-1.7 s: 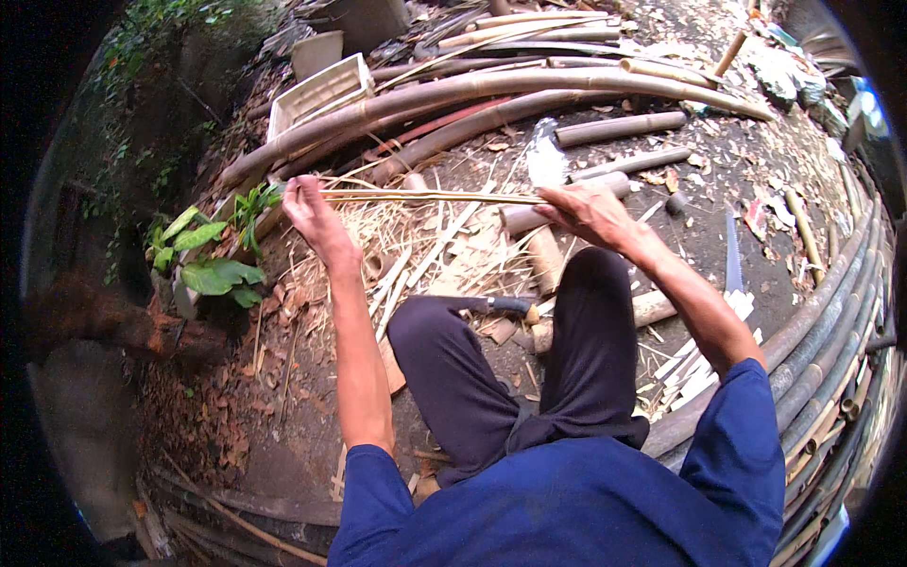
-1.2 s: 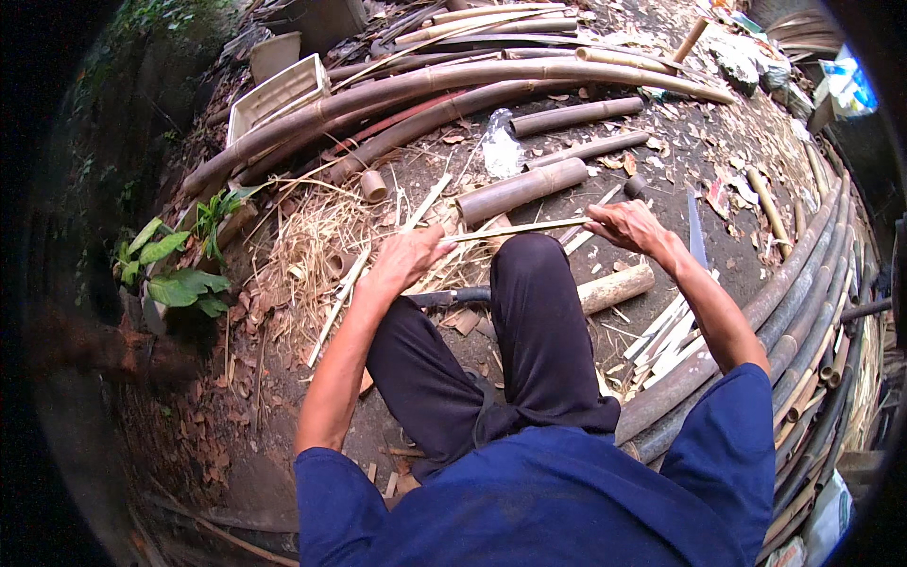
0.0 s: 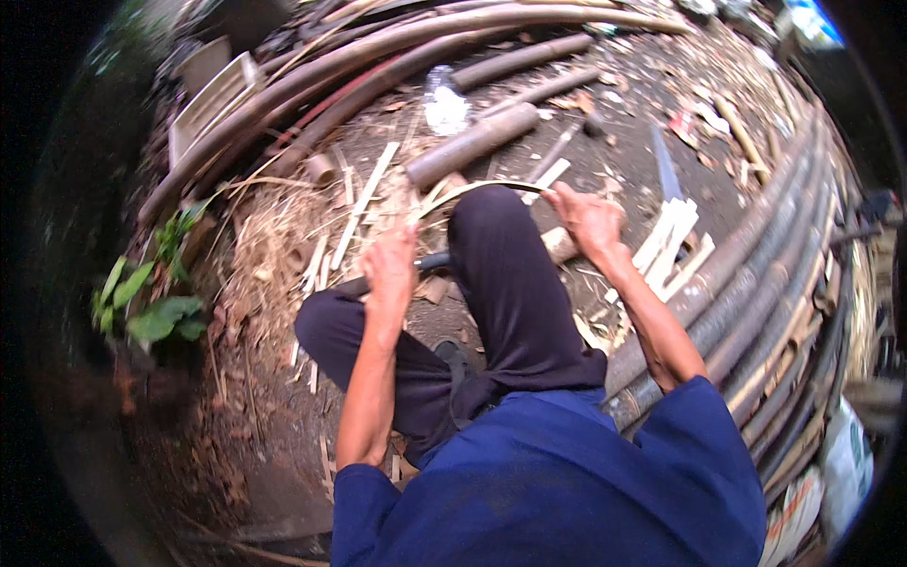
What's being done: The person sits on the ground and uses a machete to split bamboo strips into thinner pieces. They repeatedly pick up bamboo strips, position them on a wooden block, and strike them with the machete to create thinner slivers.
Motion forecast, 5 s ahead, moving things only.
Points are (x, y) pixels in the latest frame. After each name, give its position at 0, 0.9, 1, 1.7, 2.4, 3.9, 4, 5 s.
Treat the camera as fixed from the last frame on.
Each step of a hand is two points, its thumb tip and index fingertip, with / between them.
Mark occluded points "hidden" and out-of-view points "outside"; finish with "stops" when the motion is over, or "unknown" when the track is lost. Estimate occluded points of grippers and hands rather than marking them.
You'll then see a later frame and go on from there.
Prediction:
machete with black handle: (425, 264) (425, 264) (425, 264) (389, 281) (385, 283) (391, 277) (390, 279) (270, 298)
bamboo strip: (482, 184) (657, 255) (664, 235) hidden hidden hidden hidden hidden
bamboo strip: (323, 278) (323, 278) (323, 278) (323, 278) (323, 278) (254, 309) (259, 298) (293, 300)
left hand: (410, 228)/(396, 238) (310, 313)/(313, 306) (306, 334)/(314, 331) (324, 347)/(320, 348) (330, 352)/(340, 367) (242, 298)/(251, 293) (246, 287)/(256, 285) (211, 318)/(238, 320)
right hand: (543, 194)/(560, 198) (651, 275)/(664, 276) (662, 249)/(675, 248) (459, 277)/(447, 258) (432, 313)/(434, 295) (419, 317)/(429, 315) (418, 317)/(427, 317) (327, 327)/(336, 319)

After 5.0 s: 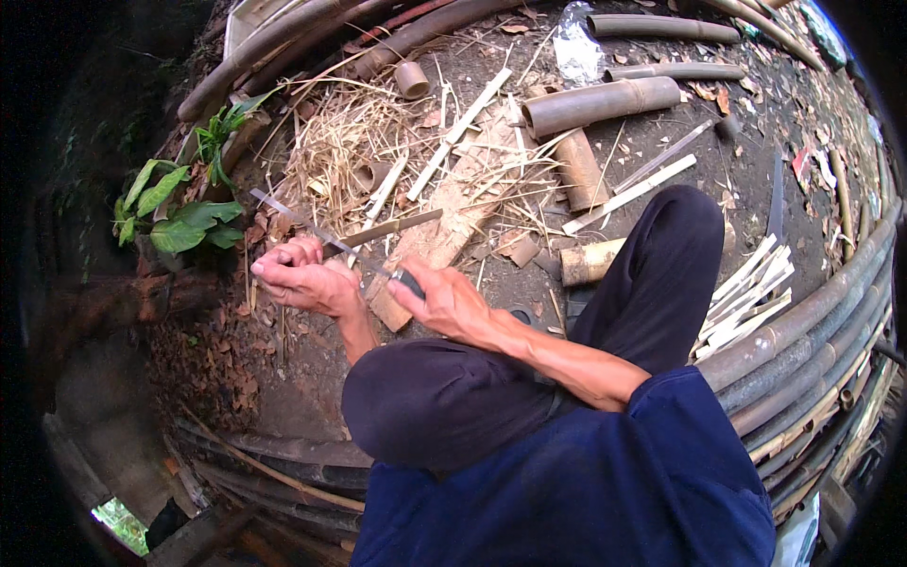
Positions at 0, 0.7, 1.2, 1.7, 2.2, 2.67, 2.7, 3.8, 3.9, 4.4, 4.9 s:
machete with black handle: (337, 244) (434, 234) (451, 238) (454, 235) (395, 239) (398, 241) (379, 251) (450, 236) (459, 235) (410, 180) (386, 208)
bamboo strip: (361, 237) (351, 234) (362, 222) (363, 239) (380, 256) (402, 256) (402, 258) (411, 253) (411, 247) (329, 271) (390, 310)
left hand: (251, 265)/(289, 266) (248, 247)/(271, 239) (259, 254)/(285, 246) (252, 248)/(272, 239) (276, 270)/(307, 277) (286, 269)/(316, 275) (284, 274)/(314, 279) (294, 268)/(319, 276) (300, 262)/(321, 265) (332, 254)/(342, 244) (399, 322)/(411, 314)
right hand: (403, 285)/(413, 273) (447, 261)/(460, 264) (447, 264)/(460, 267) (467, 264)/(479, 265) (430, 289)/(442, 280) (431, 278)/(439, 272) (428, 285)/(438, 277) (467, 265)/(480, 267) (472, 270)/(485, 270) (465, 218)/(467, 202) (465, 189)/(465, 170)

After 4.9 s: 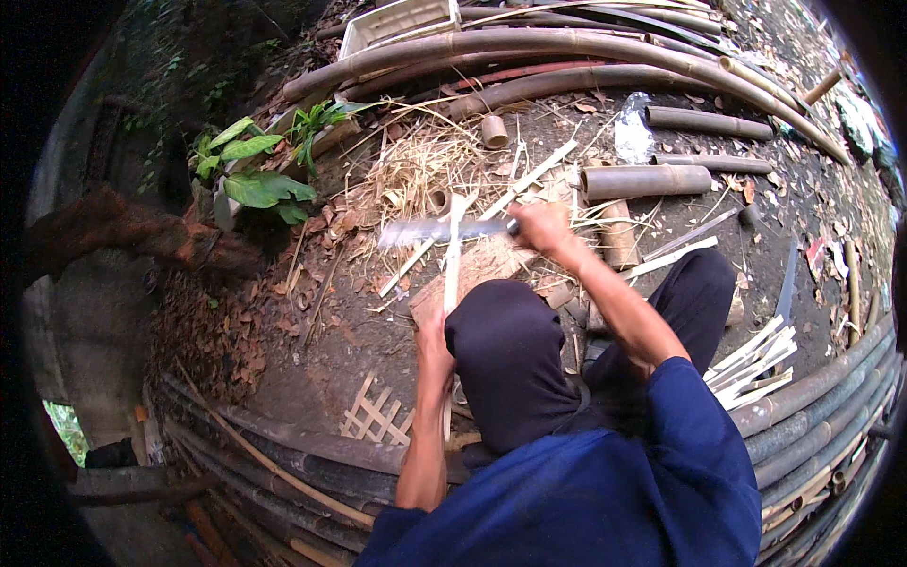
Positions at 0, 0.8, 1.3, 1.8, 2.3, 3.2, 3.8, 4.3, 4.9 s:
machete with black handle: (451, 230) (488, 207) (441, 239) (513, 192) (483, 263) (503, 269) (513, 259) (501, 264) (506, 268)
bamboo strip: (451, 291) (445, 293) (432, 296) (375, 253) (414, 284) (414, 284) (441, 300) (431, 302) (433, 301)
left hand: (445, 317)/(455, 315) (452, 304)/(449, 288) (426, 287)/(433, 276) (400, 259)/(393, 243) (431, 268)/(433, 264) (431, 264)/(438, 266) (445, 293)/(446, 290) (446, 296)/(451, 297) (449, 291)/(453, 289)
right hand: (522, 228)/(525, 212) (537, 232)/(542, 218) (513, 245)/(515, 236) (540, 235)/(552, 232) (502, 291)/(513, 288) (514, 290)/(526, 291) (525, 285)/(537, 288) (514, 289)/(530, 289) (521, 286)/(537, 290)

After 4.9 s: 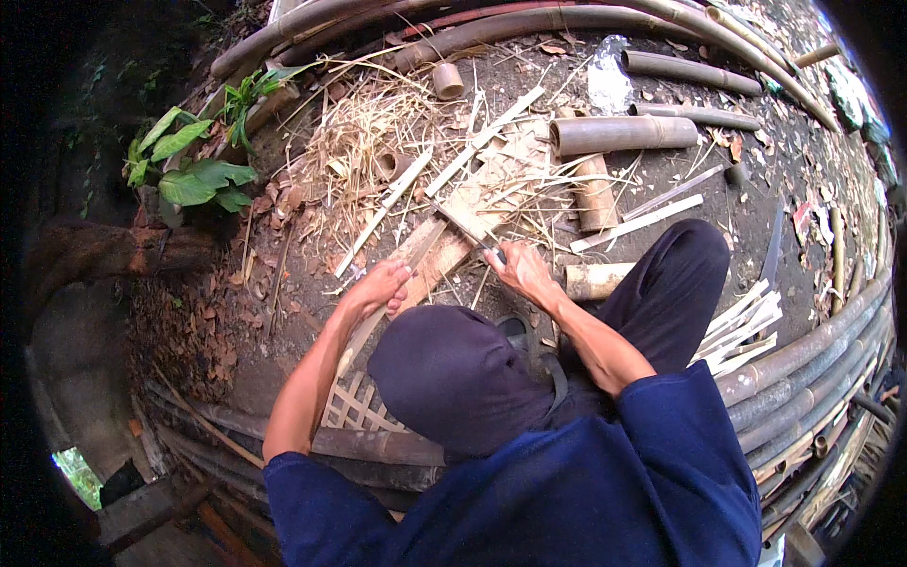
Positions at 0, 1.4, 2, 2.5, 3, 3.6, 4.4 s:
machete with black handle: (469, 232) (410, 153) (400, 176) (375, 160) (405, 132) (423, 165) (482, 115)
bamboo strip: (391, 279) (421, 192) (438, 199) (424, 195) (445, 187) (461, 177) (467, 137)
left hand: (408, 266)/(412, 261) (413, 197)/(434, 197) (423, 204)/(454, 205) (408, 200)/(443, 199) (467, 204)/(444, 177) (452, 221)/(440, 205) (474, 44)/(457, 64)
right hand: (488, 253)/(506, 254) (504, 244)/(484, 200) (499, 257)/(480, 209) (477, 273)/(456, 211) (483, 240)/(470, 191) (493, 240)/(483, 193) (510, 166)/(516, 153)

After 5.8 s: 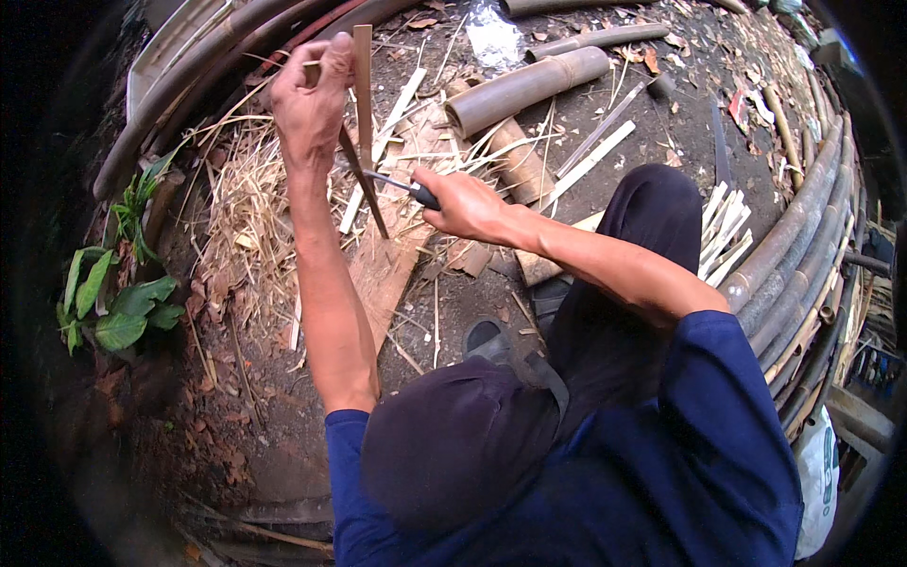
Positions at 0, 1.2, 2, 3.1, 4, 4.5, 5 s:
machete with black handle: (385, 180) (427, 263) (427, 263) (427, 263) (427, 263) (405, 273) (405, 276)
bamboo strip: (357, 153) (228, 215) (573, 162) (575, 157) hidden hidden hidden
left hand: (344, 41)/(333, 48) (76, 229)/(115, 209) (496, 194)/(481, 164) (482, 184)/(461, 173) (347, 339)/(343, 329) (310, 316)/(295, 312) (308, 347)/(302, 340)
right hand: (430, 215)/(431, 201) (402, 183)/(395, 143) (665, 174)/(675, 167) (662, 183)/(668, 182) (715, 183)/(718, 172) (474, 272)/(465, 244) (462, 285)/(464, 262)

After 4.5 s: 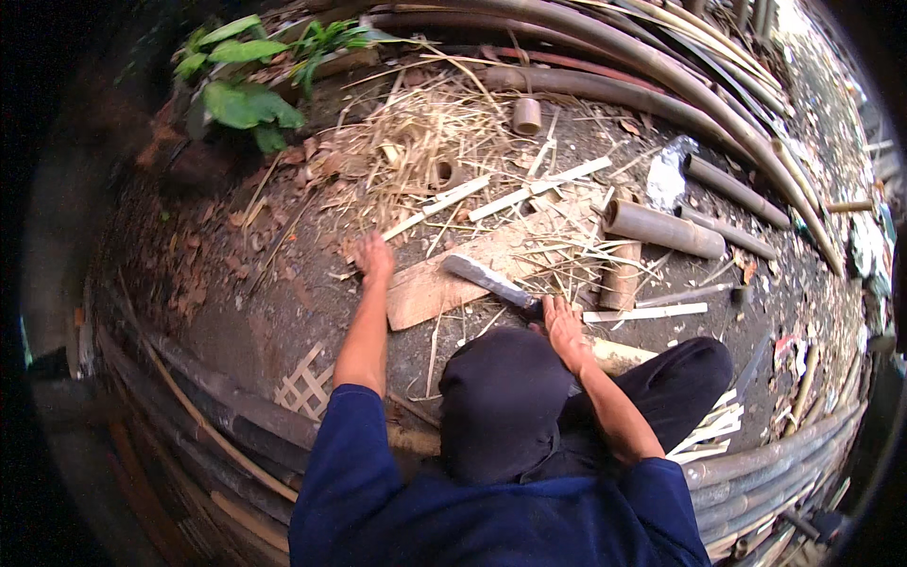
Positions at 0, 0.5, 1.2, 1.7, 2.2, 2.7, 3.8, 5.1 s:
machete with black handle: (493, 283) (499, 285) (561, 247) (492, 241) (493, 246) (484, 244) (463, 259) (423, 228)
bamboo strip: (428, 211) (426, 226) (467, 220) (481, 233) (486, 239) (464, 224) (473, 235) (493, 245)
left hand: (390, 248)/(382, 234) (379, 266)/(375, 257) (457, 190)/(459, 187) (400, 178)/(420, 191) (379, 194)/(405, 214) (367, 181)/(387, 182) (378, 190)/(397, 205) (381, 193)/(400, 226)
right hand: (538, 325)/(549, 301) (531, 326)/(542, 312) (551, 315)/(560, 309) (509, 307)/(512, 293) (498, 296)/(501, 298) (498, 295)/(496, 295) (481, 298)/(480, 290) (469, 297)/(473, 294)

